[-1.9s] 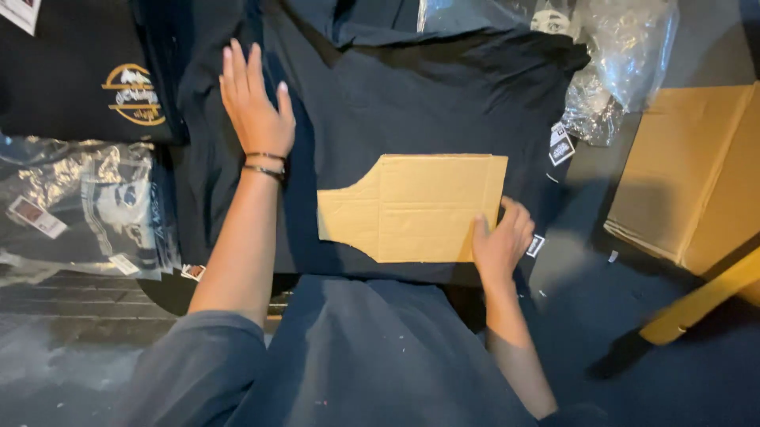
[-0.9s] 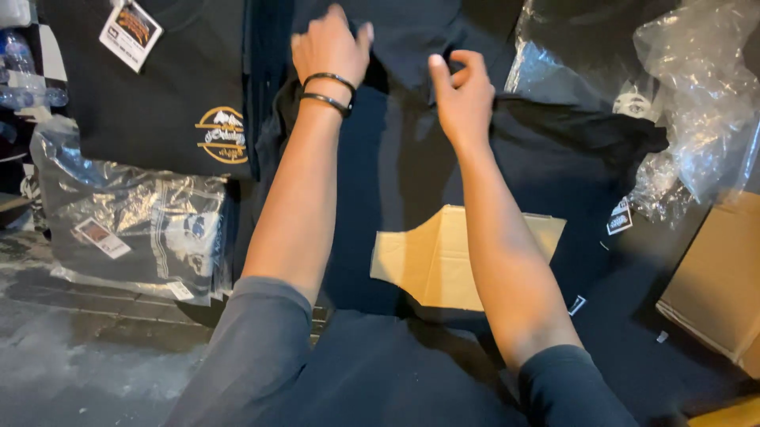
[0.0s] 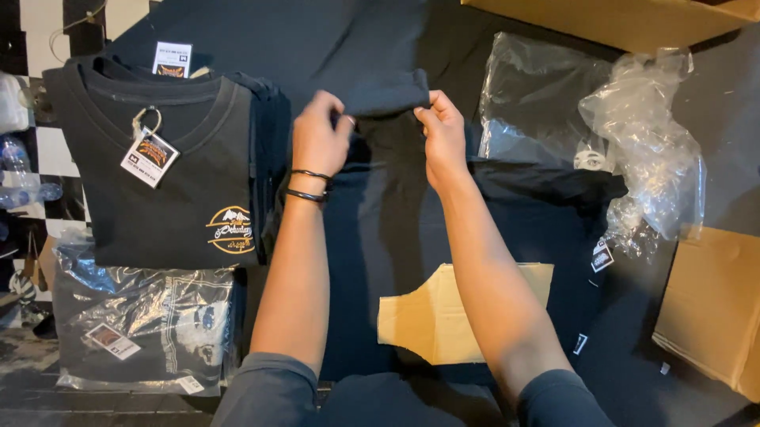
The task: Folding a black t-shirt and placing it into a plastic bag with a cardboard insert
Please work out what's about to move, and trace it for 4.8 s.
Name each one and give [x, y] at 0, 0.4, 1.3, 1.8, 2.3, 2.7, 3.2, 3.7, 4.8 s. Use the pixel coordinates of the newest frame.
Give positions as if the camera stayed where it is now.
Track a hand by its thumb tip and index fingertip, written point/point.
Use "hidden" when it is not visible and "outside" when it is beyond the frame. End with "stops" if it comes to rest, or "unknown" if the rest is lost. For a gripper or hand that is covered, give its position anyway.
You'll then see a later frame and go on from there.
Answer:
brown cardboard insert: [461, 314] [461, 314] [461, 314] [462, 298] [477, 265] [540, 248] [545, 242] stops
black t-shirt: [425, 247] [420, 249] [467, 228] [432, 229] [432, 229] [421, 247] [421, 248] [421, 258] [427, 257]
left hand: [346, 119]/[339, 111] [384, 173]/[366, 136] [479, 218]/[486, 181] [411, 363]/[390, 343] [393, 349]/[362, 325] [272, 345]/[246, 342] [274, 331]/[264, 331] [255, 348]/[246, 342] [275, 366]/[258, 353]
right hand: [418, 111]/[415, 105] [431, 179]/[444, 150] [602, 234]/[645, 220] [531, 343]/[556, 323] [542, 337]/[553, 328] [491, 342]/[514, 345] [400, 366]/[406, 341] outside outside

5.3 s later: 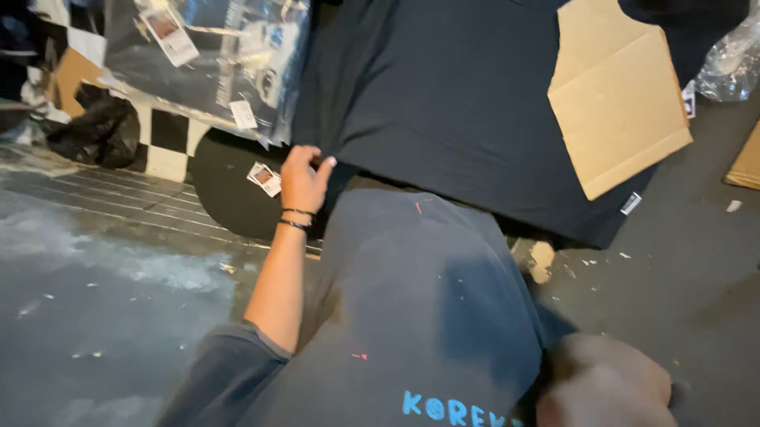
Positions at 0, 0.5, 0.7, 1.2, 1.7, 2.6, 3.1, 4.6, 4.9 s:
black t-shirt: [487, 77] [485, 76] [488, 73] [490, 77] [497, 73] [507, 60] [520, 39] [506, 36] [502, 55]
left hand: [332, 160]/[320, 153] [312, 163]/[309, 165] [334, 140]/[334, 138] [337, 80]/[338, 46] [354, 93]/[347, 80] [373, 121]/[390, 107] [344, 115]/[350, 93] outside [416, 8]/outside
right hand: [415, 214]/[398, 184] [445, 186]/[458, 150] [443, 179]/[460, 143] [509, 178]/[538, 155] [411, 133]/[426, 97] outside outside [450, 86]/[471, 44] [504, 113]/[535, 81]

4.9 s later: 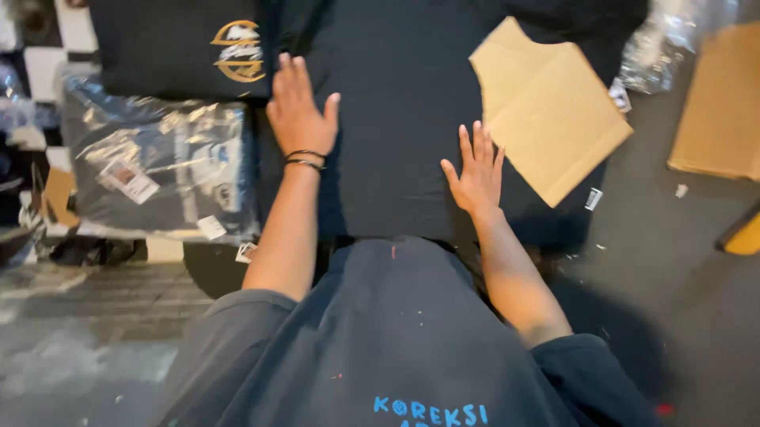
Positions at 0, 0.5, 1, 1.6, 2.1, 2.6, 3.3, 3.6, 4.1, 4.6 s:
brown cardboard insert: [550, 113] [550, 113] [535, 111] [457, 164] [460, 157] stops
black t-shirt: [427, 107] [443, 106] [478, 106] [478, 106] [459, 90] [445, 92] [484, 88] [500, 86] [499, 79] [516, 82]
left hand: [336, 95]/[296, 59] [338, 100]/[296, 57] [389, 169]/[371, 136] [403, 164]/[387, 141] [365, 178]/[349, 164] [356, 181]/[334, 165] [547, 130]/[566, 105] [599, 109]/[616, 98] [623, 44]/[622, 33] [658, 47]/[670, 29]
right hand: [443, 160]/[462, 126] [478, 168]/[493, 137] [550, 179]/[593, 173] [549, 184]/[571, 171] [596, 160]/[603, 166] [598, 163]/[605, 166] [570, 225]/[605, 222] [582, 230]/[582, 234] [574, 232]/[574, 229] [597, 237]/[594, 243]

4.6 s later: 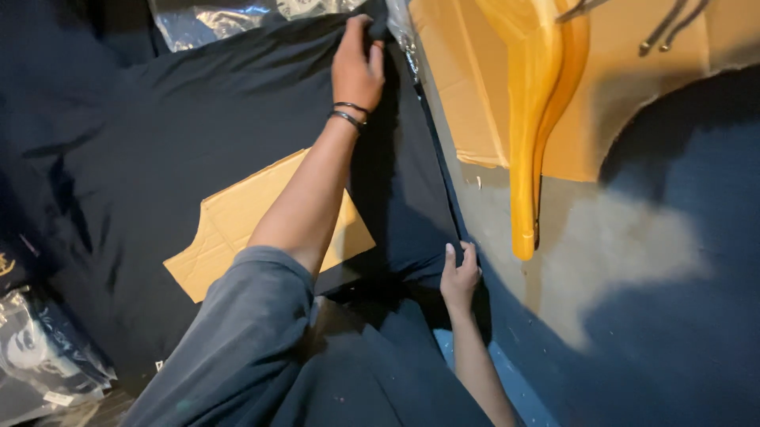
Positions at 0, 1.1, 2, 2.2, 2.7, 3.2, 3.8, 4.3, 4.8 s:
black t-shirt: [232, 160] [216, 174] [101, 230] [135, 212] [124, 201] [178, 179] [181, 175] [124, 172] [173, 183]
left hand: [375, 44]/[372, 23] [87, 283]/[66, 287] [21, 281]/[16, 275] [24, 222]/outside [7, 215]/outside [62, 185]/[9, 172] [62, 182]/[10, 168] [65, 183]/[15, 169] [56, 184]/[4, 170]
right hand: [450, 246]/[457, 248] [155, 245]/[127, 232] outside [14, 143]/outside [4, 96]/outside [87, 10]/[97, 14] [16, 25]/[14, 9] outside [106, 162]/[92, 121]

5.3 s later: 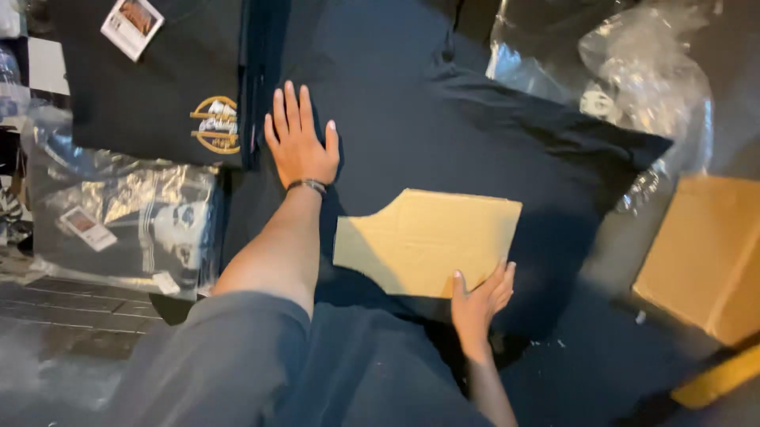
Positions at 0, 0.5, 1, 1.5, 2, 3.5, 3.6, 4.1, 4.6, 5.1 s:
brown cardboard insert: [435, 243] [439, 236] [424, 214] [385, 208] [379, 211] stops
left hand: [332, 121]/[305, 88] [305, 228]/[282, 200] [262, 270]/[233, 251] [323, 236]/[305, 205] [324, 236]/[289, 216] [334, 246]/[304, 216] stops
right hand: [456, 276]/[505, 260] [467, 289]/[513, 266] [469, 265]/[483, 256] [429, 262]/[451, 242] [428, 270]/[454, 247] [413, 284]/[450, 252] [413, 283]/[451, 251] [414, 285]/[454, 253] [415, 282]/[456, 255] [415, 286]/[450, 255]

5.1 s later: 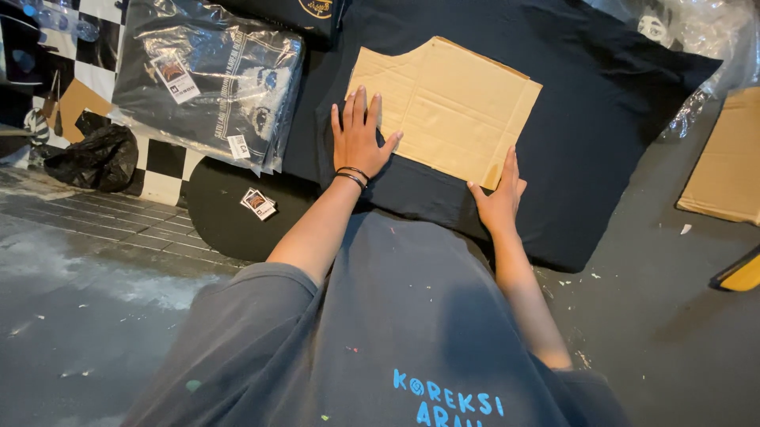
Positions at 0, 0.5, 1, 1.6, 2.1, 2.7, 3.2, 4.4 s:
black t-shirt: [505, 59] [505, 59] [505, 59] [505, 59] [505, 59] [536, 131] [531, 130] [540, 120]
left hand: [401, 134]/[378, 96] [400, 129]/[380, 95] [398, 134]/[380, 98] [399, 133]/[380, 98] [387, 146]/[379, 113] [336, 187]/[301, 179] [349, 211]/[341, 205] [330, 245]/[328, 235]
right hand: [472, 185]/[514, 148] [478, 186]/[500, 158] [481, 195]/[499, 168] [482, 196]/[500, 170] [490, 201]/[511, 176] [512, 235]/[561, 263] [511, 243]/[507, 247] [513, 265]/[513, 276]

